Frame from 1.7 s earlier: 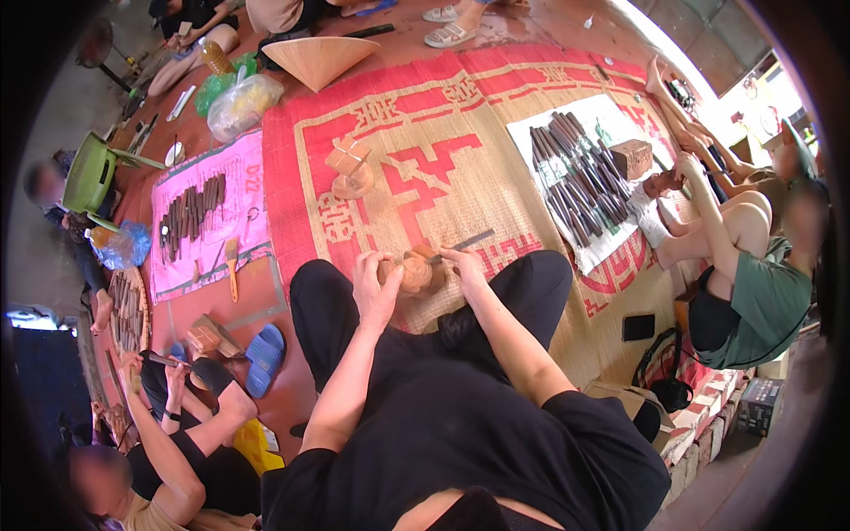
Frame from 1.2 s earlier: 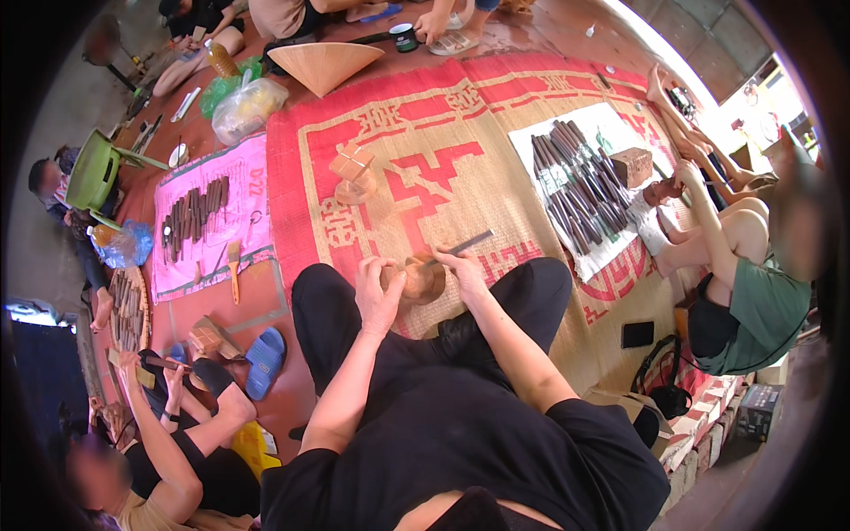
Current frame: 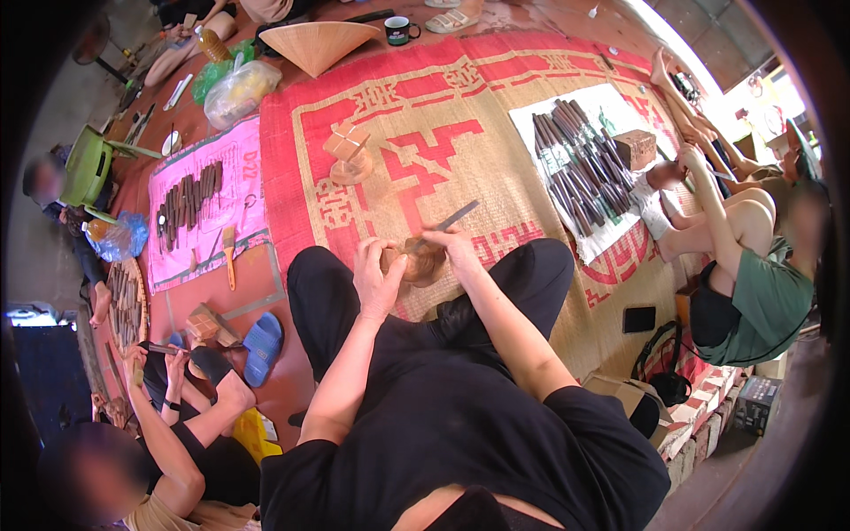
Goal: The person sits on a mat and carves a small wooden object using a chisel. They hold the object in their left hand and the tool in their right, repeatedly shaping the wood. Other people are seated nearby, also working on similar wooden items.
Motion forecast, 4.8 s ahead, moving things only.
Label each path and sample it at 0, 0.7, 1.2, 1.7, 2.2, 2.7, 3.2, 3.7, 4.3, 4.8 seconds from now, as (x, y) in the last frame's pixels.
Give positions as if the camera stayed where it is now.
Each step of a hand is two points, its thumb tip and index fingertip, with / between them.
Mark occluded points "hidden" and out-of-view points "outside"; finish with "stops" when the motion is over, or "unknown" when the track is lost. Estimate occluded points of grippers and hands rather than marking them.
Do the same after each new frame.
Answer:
left hand: (405, 263)/(393, 250) (409, 263)/(399, 250) (422, 266)/(411, 250) (424, 268)/(414, 252) (406, 259)/(395, 244) (391, 251)/(382, 240) (395, 252)/(388, 242) (394, 255)/(386, 244) (403, 257)/(394, 245) (407, 260)/(399, 247)

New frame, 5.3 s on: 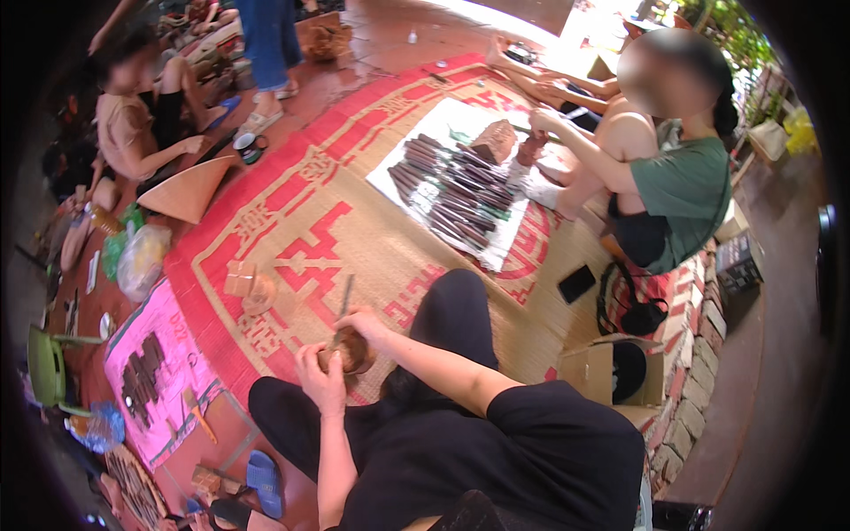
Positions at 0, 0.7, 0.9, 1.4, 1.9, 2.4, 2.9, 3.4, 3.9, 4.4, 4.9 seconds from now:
flat metal chisel blade: (347, 300) (360, 303) (363, 300) (355, 302) (369, 298) (359, 297) (350, 297) (362, 300) (348, 293) (343, 301) (355, 293)
right hand: (339, 324)/(341, 322) (347, 322)/(348, 320) (350, 315)/(351, 314) (343, 320)/(343, 318) (353, 314)/(360, 314) (346, 317)/(347, 312) (341, 322)/(342, 319) (350, 317)/(356, 317) (339, 315)/(346, 314) (340, 322)/(342, 320) (346, 315)/(348, 313)

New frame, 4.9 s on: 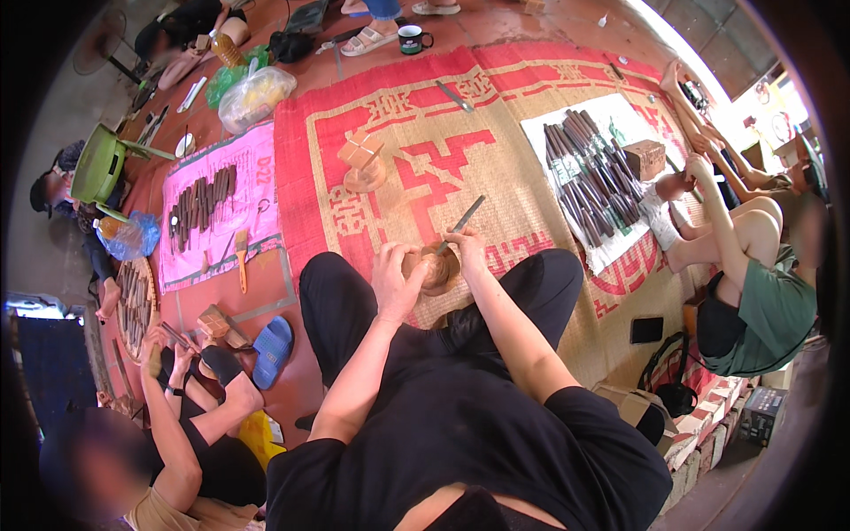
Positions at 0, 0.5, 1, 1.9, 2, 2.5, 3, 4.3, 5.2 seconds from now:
flat metal chisel blade: (464, 219) (463, 220) (453, 221) (471, 229) (476, 225) (468, 248) (483, 243) (459, 231) (476, 240)
left hand: (424, 266)/(414, 253) (405, 260)/(396, 250) (395, 256)/(386, 247) (402, 263)/(393, 252) (402, 264)/(393, 253) (405, 273)/(397, 259) (417, 269)/(406, 265) (423, 270)/(411, 267) (425, 275)/(415, 271)
right hand: (444, 235)/(447, 234) (442, 234)/(450, 240) (431, 237)/(439, 242) (448, 234)/(456, 241) (454, 234)/(460, 239) (444, 262)/(446, 259) (452, 262)/(454, 263) (432, 253)/(432, 244) (446, 259)/(444, 248)

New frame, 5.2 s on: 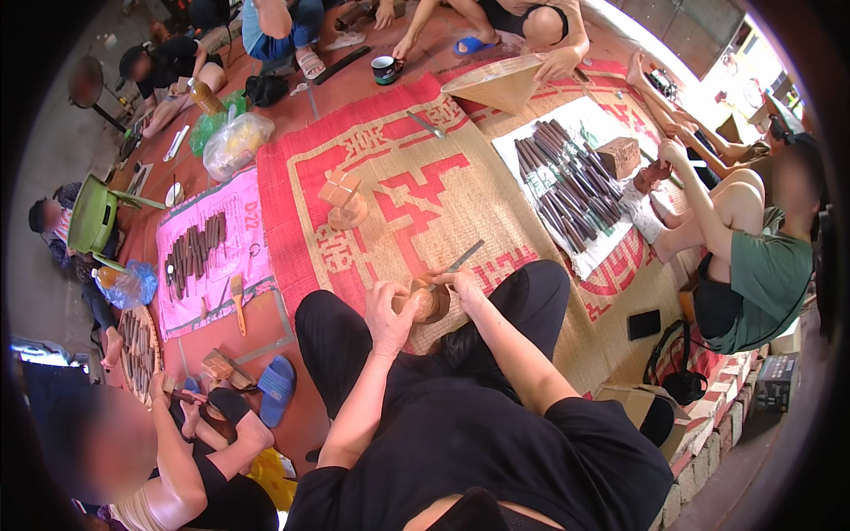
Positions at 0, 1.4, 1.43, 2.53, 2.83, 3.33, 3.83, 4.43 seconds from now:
flat metal chisel blade: (461, 260) (467, 264) (466, 263) (450, 262) (462, 260) (448, 257) (459, 256) (440, 250)

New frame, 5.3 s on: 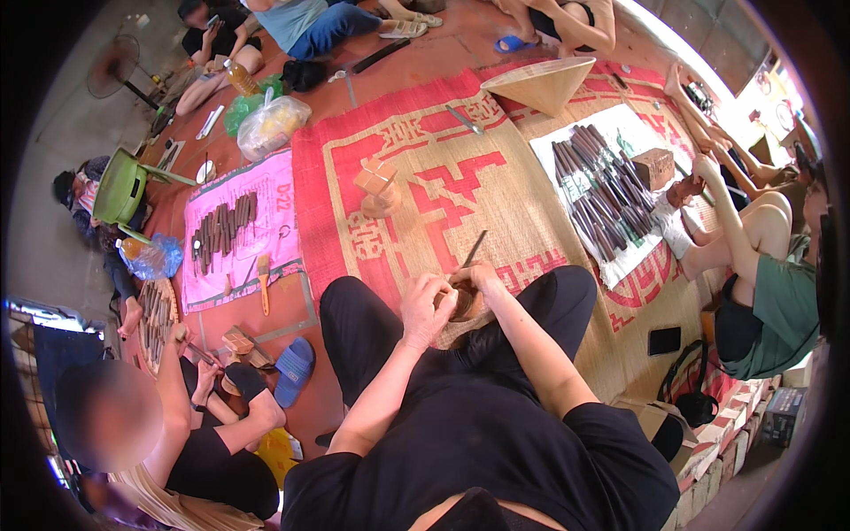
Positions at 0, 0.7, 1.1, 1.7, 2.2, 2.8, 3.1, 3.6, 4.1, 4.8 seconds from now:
small carved wooden figure: (460, 300) (462, 299) (456, 298) (453, 297) (446, 294) (455, 292) (460, 291) (454, 288) stops
flat metal chisel blade: (473, 252) (483, 258) (485, 261) (493, 268) (485, 261) (496, 263) stops
left hand: (454, 294)/(448, 293) (451, 293)/(446, 292) (443, 288)/(439, 288) (435, 284)/(432, 285) (425, 279)/(422, 280) (440, 273)/(434, 274) (448, 267)/(441, 269) (438, 264)/(431, 267) (438, 269)/(428, 264) (430, 262)/(421, 261)
right hand: (457, 279)/(454, 274) (466, 280)/(460, 272) (466, 279)/(462, 270) (470, 279)/(468, 272) (458, 275)/(459, 261) (469, 272)/(469, 262) (468, 272)/(467, 263) (470, 275)/(471, 264) (464, 278)/(465, 265) (462, 272)/(464, 262)

